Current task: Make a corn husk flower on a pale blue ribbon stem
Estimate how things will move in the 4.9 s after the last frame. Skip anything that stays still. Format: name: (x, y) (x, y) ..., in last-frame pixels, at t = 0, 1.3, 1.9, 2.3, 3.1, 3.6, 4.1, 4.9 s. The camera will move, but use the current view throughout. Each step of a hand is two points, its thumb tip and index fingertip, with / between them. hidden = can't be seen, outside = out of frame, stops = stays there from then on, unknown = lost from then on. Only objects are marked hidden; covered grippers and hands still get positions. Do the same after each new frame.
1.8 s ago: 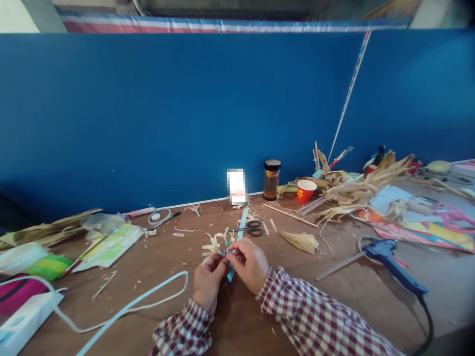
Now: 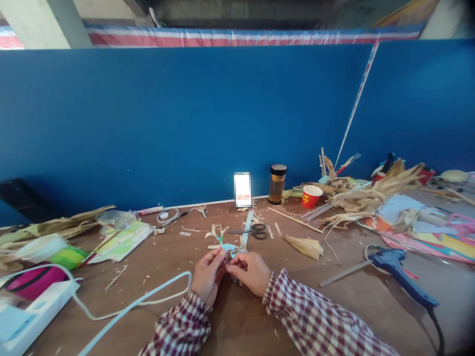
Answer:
left hand: (227, 251)/(225, 250) (223, 248)/(223, 252) (226, 250)/(225, 251) (227, 252)/(226, 252) (234, 256)/(234, 256) stops
right hand: (228, 268)/(229, 272) (245, 244)/(245, 245) (247, 251)/(245, 246) (246, 247)/(246, 243) (235, 250)/(240, 253) (236, 249)/(239, 252) (237, 248)/(240, 251) (234, 252)/(237, 253)

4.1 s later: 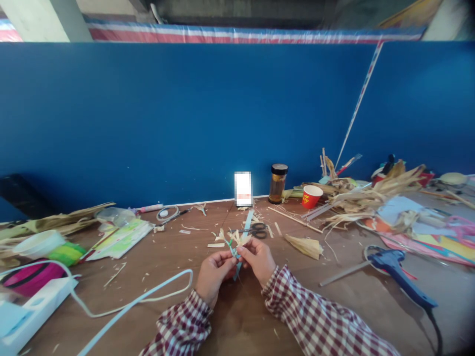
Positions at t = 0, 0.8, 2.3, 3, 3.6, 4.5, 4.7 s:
corn husk flower on wire stem wrapped with pale blue ribbon: (233, 252) (232, 252) (223, 248) (227, 248) (228, 250) (232, 251) (233, 251)
small corn husk flower: (240, 240) (240, 242) (231, 235) (237, 236) (238, 239) stops
left hand: (239, 257)/(237, 254) (236, 257)/(234, 255) (225, 249)/(221, 248) (228, 251)/(226, 248) (232, 253)/(231, 251) (234, 256)/(234, 251) (235, 256)/(235, 251)
right hand: (237, 247)/(240, 249) (235, 250)/(237, 252) (228, 266)/(226, 268) (239, 248)/(234, 245) (233, 255)/(236, 254) stops

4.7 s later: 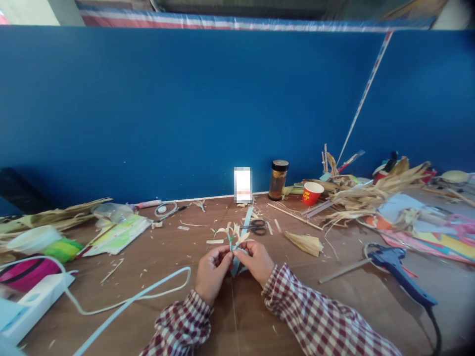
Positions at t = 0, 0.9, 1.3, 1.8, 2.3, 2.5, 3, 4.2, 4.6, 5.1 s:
small corn husk flower: (240, 236) (238, 237) (239, 237) (239, 237) (239, 237) (239, 237) (239, 236) (277, 218) (265, 230) (269, 233)
right hand: (234, 251)/(235, 253) (236, 251)/(235, 254) (236, 251)/(235, 254) (236, 252)/(236, 255) (236, 251)/(236, 254) (235, 252)/(235, 255) (235, 250)/(236, 254) (270, 223)/(267, 230) (266, 232)/(266, 234) (239, 253)/(238, 256)

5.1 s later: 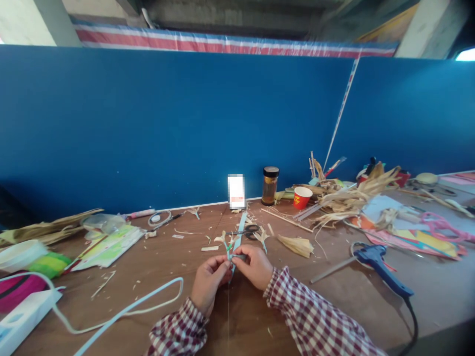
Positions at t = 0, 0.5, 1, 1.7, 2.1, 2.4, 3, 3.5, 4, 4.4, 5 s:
corn husk flower on wire stem wrapped with pale blue ribbon: (229, 254) (229, 255) (231, 255) (231, 256) (230, 257) (229, 258) (228, 257) (225, 259) (230, 261) (234, 264) (234, 270)
left hand: (232, 261)/(232, 259) (233, 262)/(232, 259) (233, 262)/(232, 258) (233, 261)/(233, 255) (232, 262)/(233, 256) (233, 262)/(232, 258) (231, 259)/(229, 256) (227, 259)/(226, 257) (230, 262)/(229, 258) (237, 268)/(233, 263) (239, 267)/(235, 270)
right hand: (234, 258)/(233, 261) (234, 260)/(234, 264) (235, 260)/(236, 263) (234, 263)/(234, 266) (234, 264)/(234, 266) (234, 265)/(233, 266) (236, 255)/(234, 260) (264, 268)/(260, 266) (262, 281)/(259, 279) (244, 267)/(242, 270) (244, 276)/(246, 278)

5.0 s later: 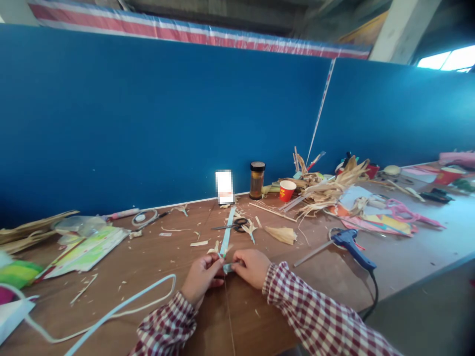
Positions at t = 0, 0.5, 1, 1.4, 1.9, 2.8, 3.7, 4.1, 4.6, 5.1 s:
blue hot glue gun: (347, 241) (347, 241) (347, 241) (347, 241) (347, 241) (352, 228) (351, 219) (263, 257) (245, 264) (258, 268)
right hand: (232, 266)/(234, 268) (229, 258)/(228, 258) (226, 260)/(225, 262) (230, 256)/(228, 259) (284, 240)/(281, 234) (359, 239)/(358, 232) (345, 234)/(346, 245) (272, 270)/(271, 274) (257, 265)/(258, 286) (269, 274)/(276, 294)

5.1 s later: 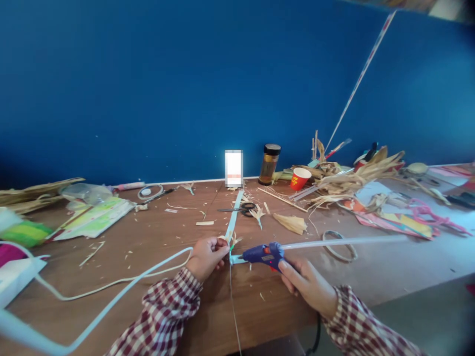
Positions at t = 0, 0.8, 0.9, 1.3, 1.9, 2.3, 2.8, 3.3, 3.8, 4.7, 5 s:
blue hot glue gun: (268, 255) (260, 255) (259, 256) (257, 256) (258, 256) (260, 253) (259, 253) (259, 251) (257, 257) (307, 245) (345, 238)
right hand: (279, 262)/(284, 282) (271, 262)/(279, 282) (270, 263)/(277, 282) (267, 263)/(274, 278) (271, 259)/(275, 278) (272, 259)/(280, 280) (270, 259)/(271, 273) (271, 258)/(273, 273) (269, 263)/(269, 273) (322, 261)/(316, 253) (353, 255)/(352, 244)

